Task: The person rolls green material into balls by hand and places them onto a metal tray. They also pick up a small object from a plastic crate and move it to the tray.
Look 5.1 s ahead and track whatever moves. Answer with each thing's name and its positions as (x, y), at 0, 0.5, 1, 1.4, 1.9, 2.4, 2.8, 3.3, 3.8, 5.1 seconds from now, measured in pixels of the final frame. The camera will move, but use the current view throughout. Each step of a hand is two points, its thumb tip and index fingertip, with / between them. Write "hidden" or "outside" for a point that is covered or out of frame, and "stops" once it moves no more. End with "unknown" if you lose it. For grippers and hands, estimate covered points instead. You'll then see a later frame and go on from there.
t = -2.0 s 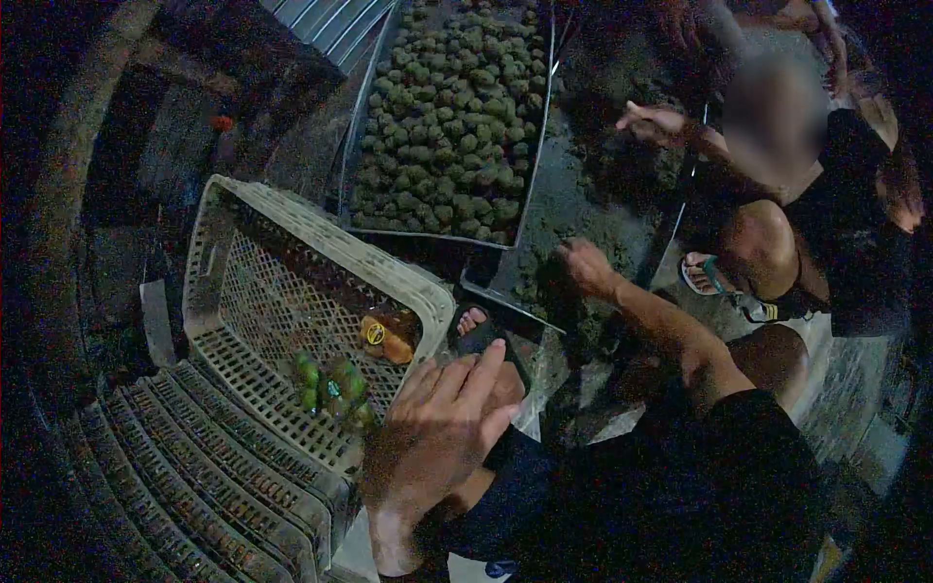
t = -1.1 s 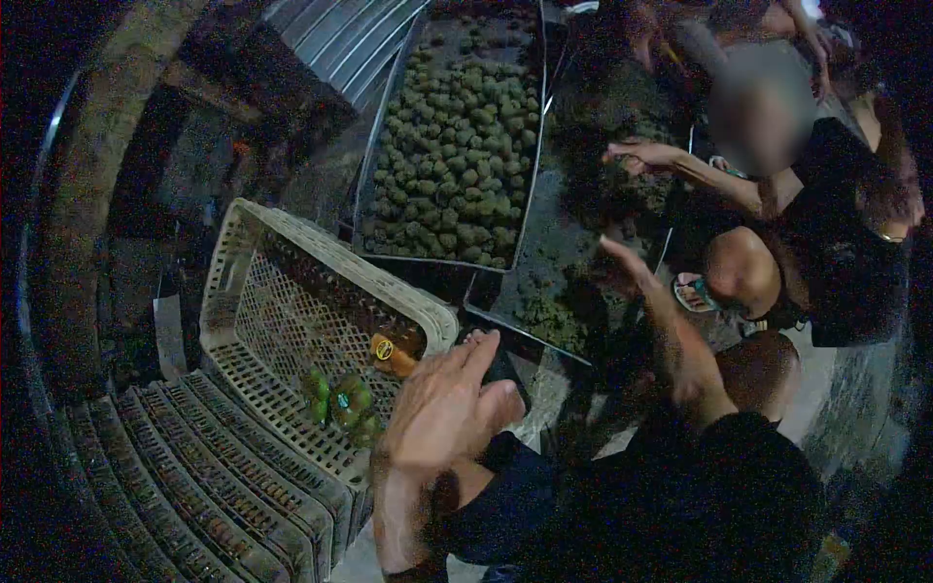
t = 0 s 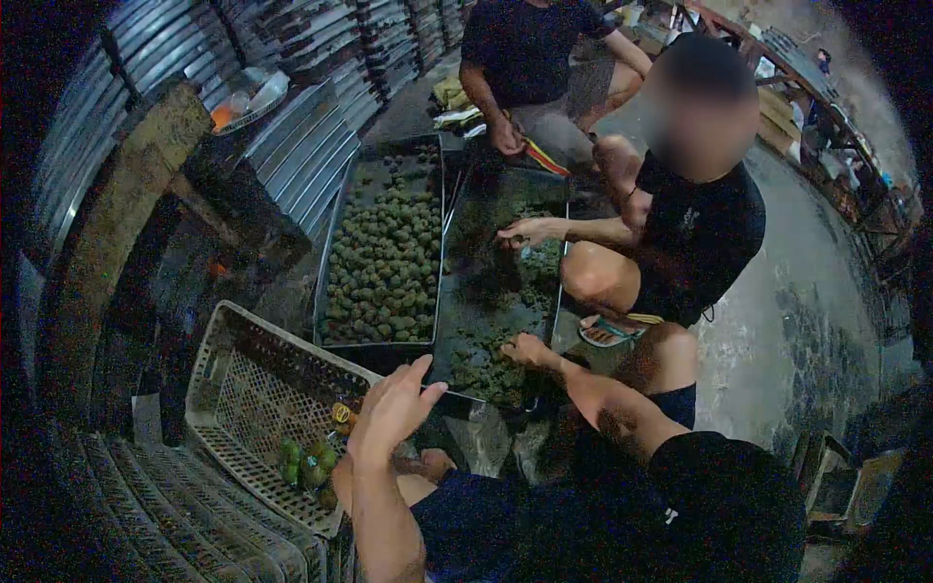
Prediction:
hand-rolled lump of green material: (509, 348) (514, 342) (515, 339) (532, 340) (512, 353) (503, 368) hidden hidden hidden hidden
left hand: (439, 385)/(425, 357) (417, 407)/(399, 381) (425, 407)/(406, 381) (432, 402)/(415, 376) (435, 400)/(419, 375) (439, 395)/(425, 372) (411, 389)/(396, 364) (409, 398)/(391, 375) (401, 386)/(389, 359) (426, 374)/(413, 348)
right hand: (498, 346)/(509, 350) (504, 330)/(514, 338) (507, 333)/(513, 332) (533, 316)/(524, 326) (512, 331)/(504, 343) (498, 339)/(500, 356) (493, 349)/(504, 362) (488, 395)/(498, 399) (471, 362)/(454, 353) (495, 341)/(504, 347)

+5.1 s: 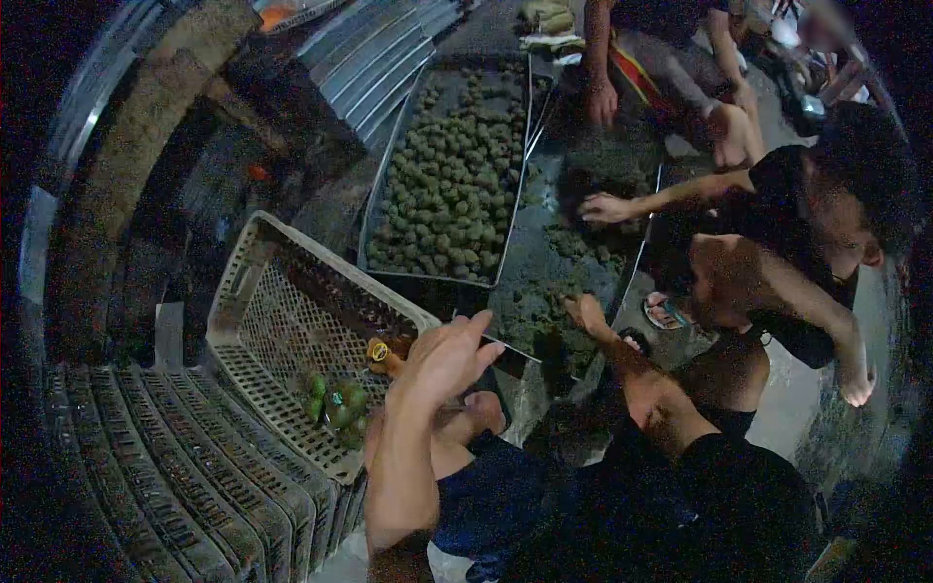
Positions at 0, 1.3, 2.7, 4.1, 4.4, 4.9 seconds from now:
left hand: (496, 348)/(484, 310) (513, 358)/(496, 337) (464, 363)/(446, 326) (450, 376)/(443, 319) (456, 376)/(446, 319) (464, 359)/(452, 315)
right hand: (562, 299)/(569, 306) (570, 321)/(568, 325) (580, 337)/(573, 353) (534, 284)/(533, 273) (514, 297)/(516, 288) (539, 287)/(541, 297)

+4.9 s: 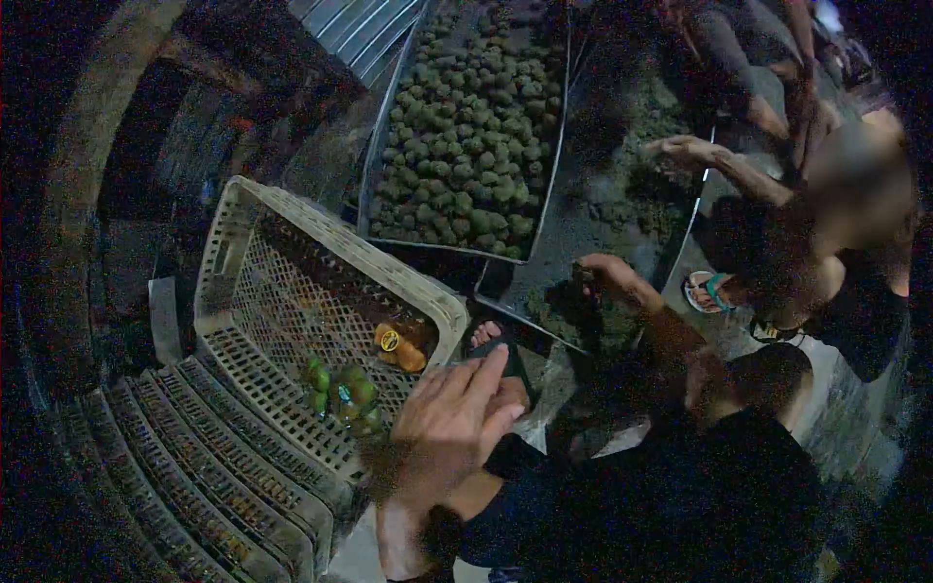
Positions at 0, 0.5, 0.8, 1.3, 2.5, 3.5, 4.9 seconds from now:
hand-rolled lump of green material: (588, 277) (616, 306) (634, 325) (625, 329) (661, 343) (623, 342) hidden
left hand: (516, 411)/(498, 348) (535, 396)/(516, 343) (562, 392)/(544, 338) (557, 382)/(544, 339) (564, 388)/(542, 340) (518, 416)/(487, 353) (530, 402)/(517, 344)
right hand: (581, 264)/(581, 275) (603, 293)/(605, 296) (627, 304)/(622, 314) (616, 316)/(627, 320) (664, 324)/(652, 324) (621, 323)/(621, 330) (578, 294)/(573, 278)

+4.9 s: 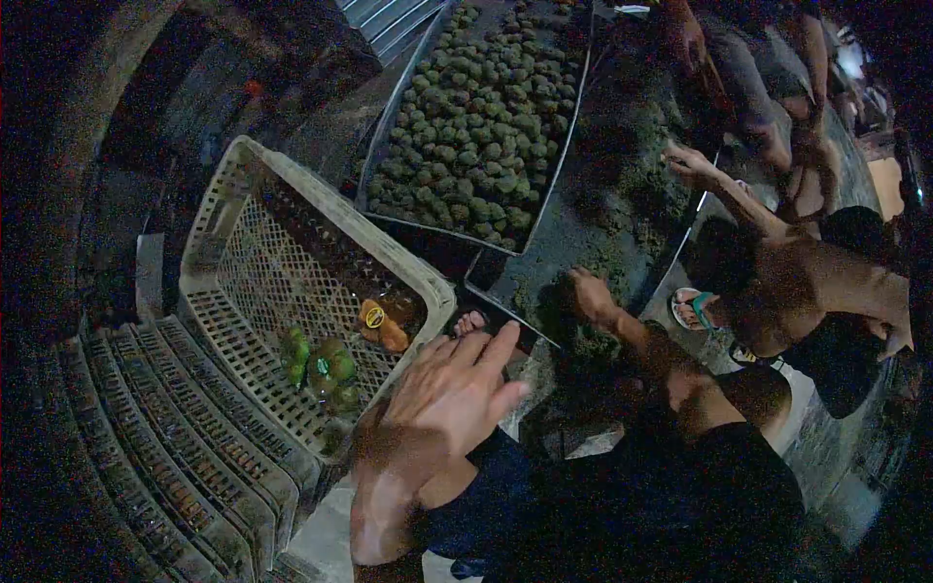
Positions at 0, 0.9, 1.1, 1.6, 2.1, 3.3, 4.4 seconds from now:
left hand: (518, 385)/(511, 325) (588, 388)/(573, 330) (554, 391)/(545, 334) (539, 400)/(526, 342) (536, 409)/(521, 349) (552, 399)/(539, 343) (543, 411)/(532, 354)
right hand: (566, 294)/(562, 279) (598, 315)/(608, 298) (601, 318)/(609, 303) (608, 318)/(618, 310) (619, 289)/(627, 287) (638, 302)/(630, 337) (582, 354)/(571, 357)

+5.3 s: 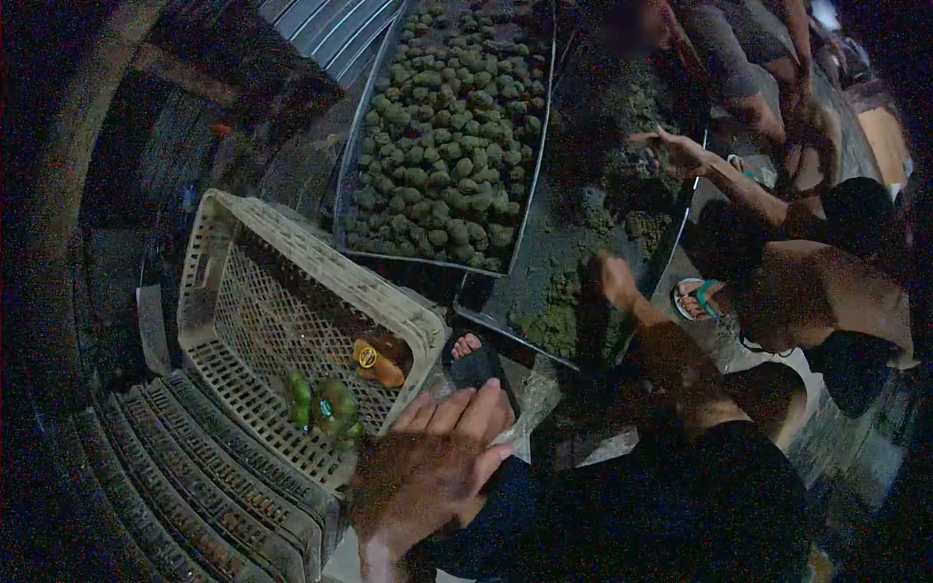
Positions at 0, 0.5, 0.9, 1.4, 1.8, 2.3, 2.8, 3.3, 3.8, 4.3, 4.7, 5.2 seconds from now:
left hand: (503, 452)/(490, 387) (504, 440)/(489, 379) (556, 481)/(562, 429) (543, 462)/(529, 402) (538, 368)/(521, 334) (538, 366)/(519, 319) (521, 380)/(500, 332) (550, 377)/(528, 325) (667, 496)/(672, 437) (550, 442)/(535, 388) (562, 433)/(554, 373) (568, 421)/(561, 361)
right hand: (598, 274)/(593, 261) (596, 245)/(593, 232) (597, 271)/(597, 290) (625, 283)/(631, 281) (669, 294)/(670, 283) (620, 293)/(619, 278) (692, 312)/(690, 314) (786, 267)/(747, 320) (721, 343)/(683, 367) (576, 338)/(573, 320) (576, 275)/(565, 252) (588, 261)/(587, 254)

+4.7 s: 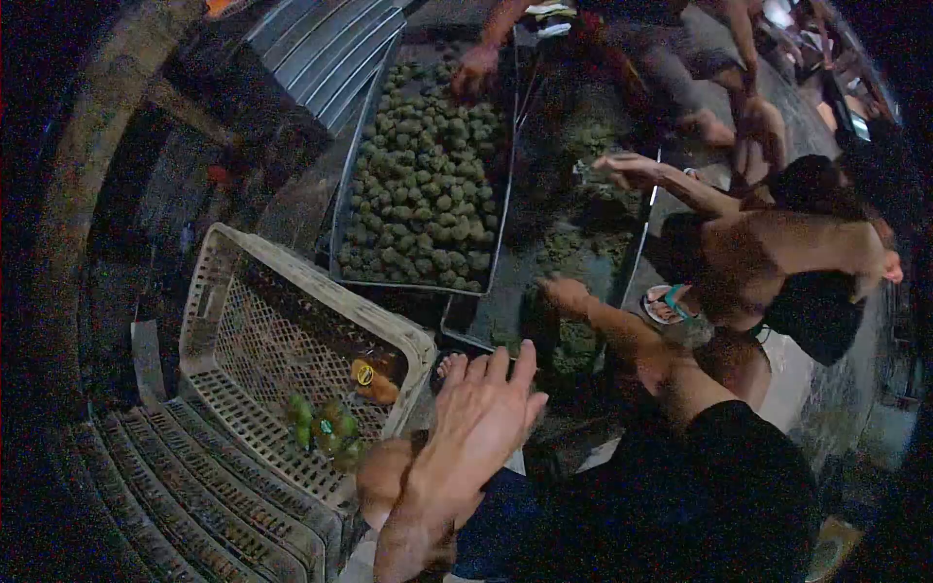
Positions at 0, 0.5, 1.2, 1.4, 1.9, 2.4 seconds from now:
left hand: (537, 399)/(525, 348) (543, 393)/(531, 342) (517, 349)/(494, 304) (516, 352)/(492, 316) (507, 370)/(483, 324) (515, 359)/(488, 310)
right hand: (550, 291)/(538, 272) (560, 279)/(559, 274) (576, 277)/(588, 263) (604, 278)/(613, 257) (610, 280)/(624, 265) (602, 270)/(614, 263)

